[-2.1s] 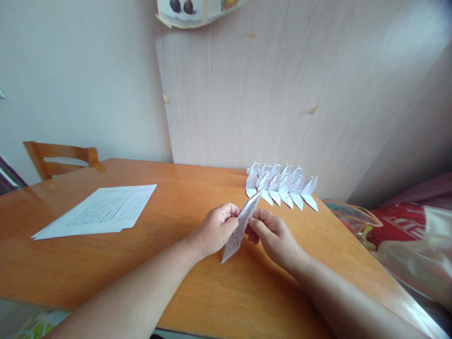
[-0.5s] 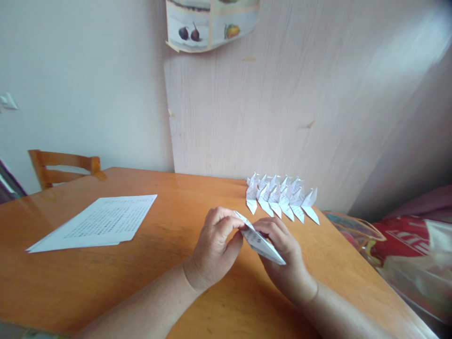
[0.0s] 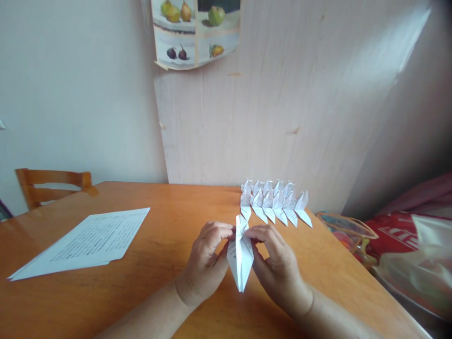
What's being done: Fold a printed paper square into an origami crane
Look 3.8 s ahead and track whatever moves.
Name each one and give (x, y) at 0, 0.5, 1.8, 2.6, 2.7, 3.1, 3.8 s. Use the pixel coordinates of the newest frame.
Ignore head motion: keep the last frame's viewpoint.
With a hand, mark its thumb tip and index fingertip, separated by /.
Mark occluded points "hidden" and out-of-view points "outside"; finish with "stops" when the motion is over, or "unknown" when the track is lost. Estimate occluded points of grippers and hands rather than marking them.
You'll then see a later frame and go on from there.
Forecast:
left hand: (236, 245)/(240, 240) (234, 245)/(238, 236) (240, 240)/(239, 241) (229, 224)/(236, 244) (228, 224)/(236, 244) (237, 236)/(238, 239) (238, 245)/(243, 241)
right hand: (253, 247)/(245, 239) (249, 251)/(240, 243) (243, 238)/(244, 251) (243, 238)/(235, 245) (244, 238)/(235, 245) (247, 231)/(237, 245) (240, 241)/(247, 250)

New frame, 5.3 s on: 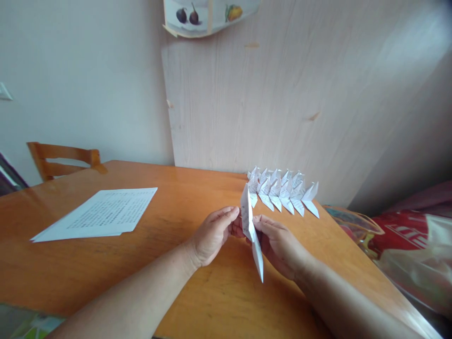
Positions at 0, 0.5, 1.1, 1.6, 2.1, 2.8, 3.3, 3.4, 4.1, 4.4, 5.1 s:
partly folded printed paper: (251, 231) (255, 230) (251, 230) (245, 219) (247, 220) (245, 225) (240, 230) (238, 233) (239, 247) stops
left hand: (240, 209)/(247, 224) (244, 213)/(252, 226) (250, 221)/(247, 219) (247, 222)/(247, 217) (244, 223)/(241, 218) (243, 220)/(241, 220) (245, 216)/(240, 222) (243, 220)/(240, 223) (237, 242)/(240, 237) stops
right hand: (254, 218)/(251, 229) (251, 222)/(246, 229) (254, 219)/(252, 230) (254, 217)/(255, 219) (253, 220)/(254, 227) (254, 217)/(253, 229) (250, 222)/(249, 217) (249, 227)/(251, 213) (252, 240)/(246, 231) (251, 240)/(242, 234) (257, 243)/(250, 234)

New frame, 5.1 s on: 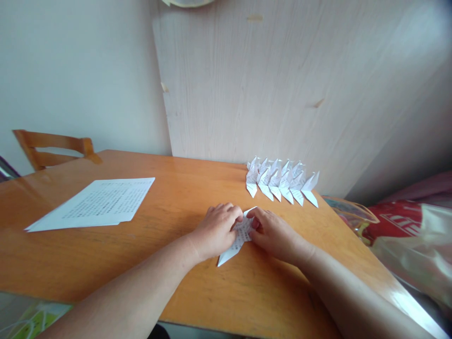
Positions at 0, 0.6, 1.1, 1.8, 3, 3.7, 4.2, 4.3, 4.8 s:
left hand: (236, 228)/(240, 225) (233, 227)/(231, 230) (248, 245)/(233, 230) (244, 245)/(237, 230) (235, 220)/(229, 230) (234, 238)/(235, 228) (230, 236)/(238, 230) (226, 234)/(240, 230) (226, 231)/(236, 228)
right hand: (256, 232)/(249, 224) (256, 231)/(249, 226) (254, 230)/(259, 230) (262, 227)/(251, 224) (260, 224)/(252, 220) (257, 224)/(248, 218) (257, 239)/(251, 234) (256, 245)/(253, 239) (262, 253)/(249, 241)

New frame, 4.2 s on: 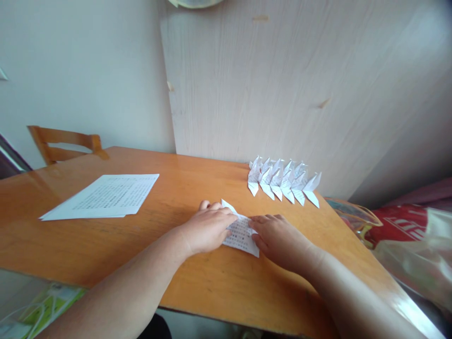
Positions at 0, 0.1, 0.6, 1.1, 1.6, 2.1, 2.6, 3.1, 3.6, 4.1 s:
left hand: (230, 232)/(238, 227) (227, 230)/(240, 226) (226, 227)/(236, 224) (234, 246)/(235, 223) (232, 251)/(237, 221) (233, 251)/(238, 223) (236, 251)/(239, 225) (231, 241)/(241, 224) (227, 234)/(242, 223) (228, 230)/(244, 224)
right hand: (256, 236)/(251, 231) (255, 241)/(252, 236) (261, 249)/(248, 237) (263, 249)/(249, 235) (263, 248)/(251, 234) (262, 249)/(250, 233) (263, 248)/(250, 234) (261, 247)/(250, 233) (259, 243)/(250, 237) (259, 240)/(250, 234)

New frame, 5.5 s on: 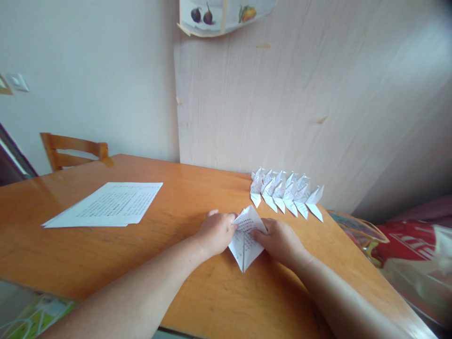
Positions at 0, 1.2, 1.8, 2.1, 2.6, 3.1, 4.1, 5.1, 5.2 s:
left hand: (238, 225)/(238, 230) (249, 229)/(252, 220) (229, 231)/(237, 233) (234, 231)/(238, 233) stops
right hand: (256, 232)/(259, 237) (256, 231)/(258, 236) (256, 232)/(258, 236) (255, 232)/(258, 236) (256, 232)/(259, 236) (255, 233)/(260, 238) (251, 222)/(249, 224) (255, 215)/(255, 221) (255, 215)/(255, 220)

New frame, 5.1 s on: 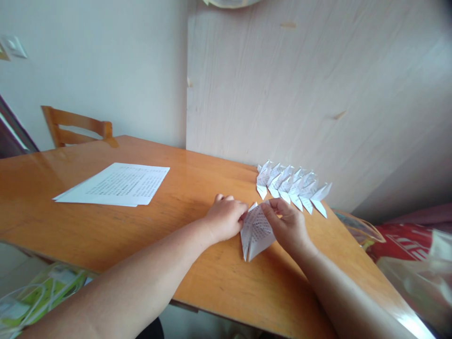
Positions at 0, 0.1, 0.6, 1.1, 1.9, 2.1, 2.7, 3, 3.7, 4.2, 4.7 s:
left hand: (242, 220)/(243, 221) (242, 219)/(243, 221) (243, 218)/(242, 222) (256, 226)/(247, 227) (255, 233)/(252, 228) (255, 232)/(254, 228) (258, 229)/(255, 228) (257, 227)/(256, 227) (255, 232)/(254, 226) stops
right hand: (264, 206)/(263, 211) (265, 205)/(263, 210) (283, 233)/(281, 235) (278, 238)/(274, 241) (275, 246)/(273, 249) (273, 243)/(274, 247) (267, 236)/(271, 244) (267, 234)/(275, 243) (269, 227)/(274, 231) (271, 207)/(271, 207) (271, 208)/(266, 197)

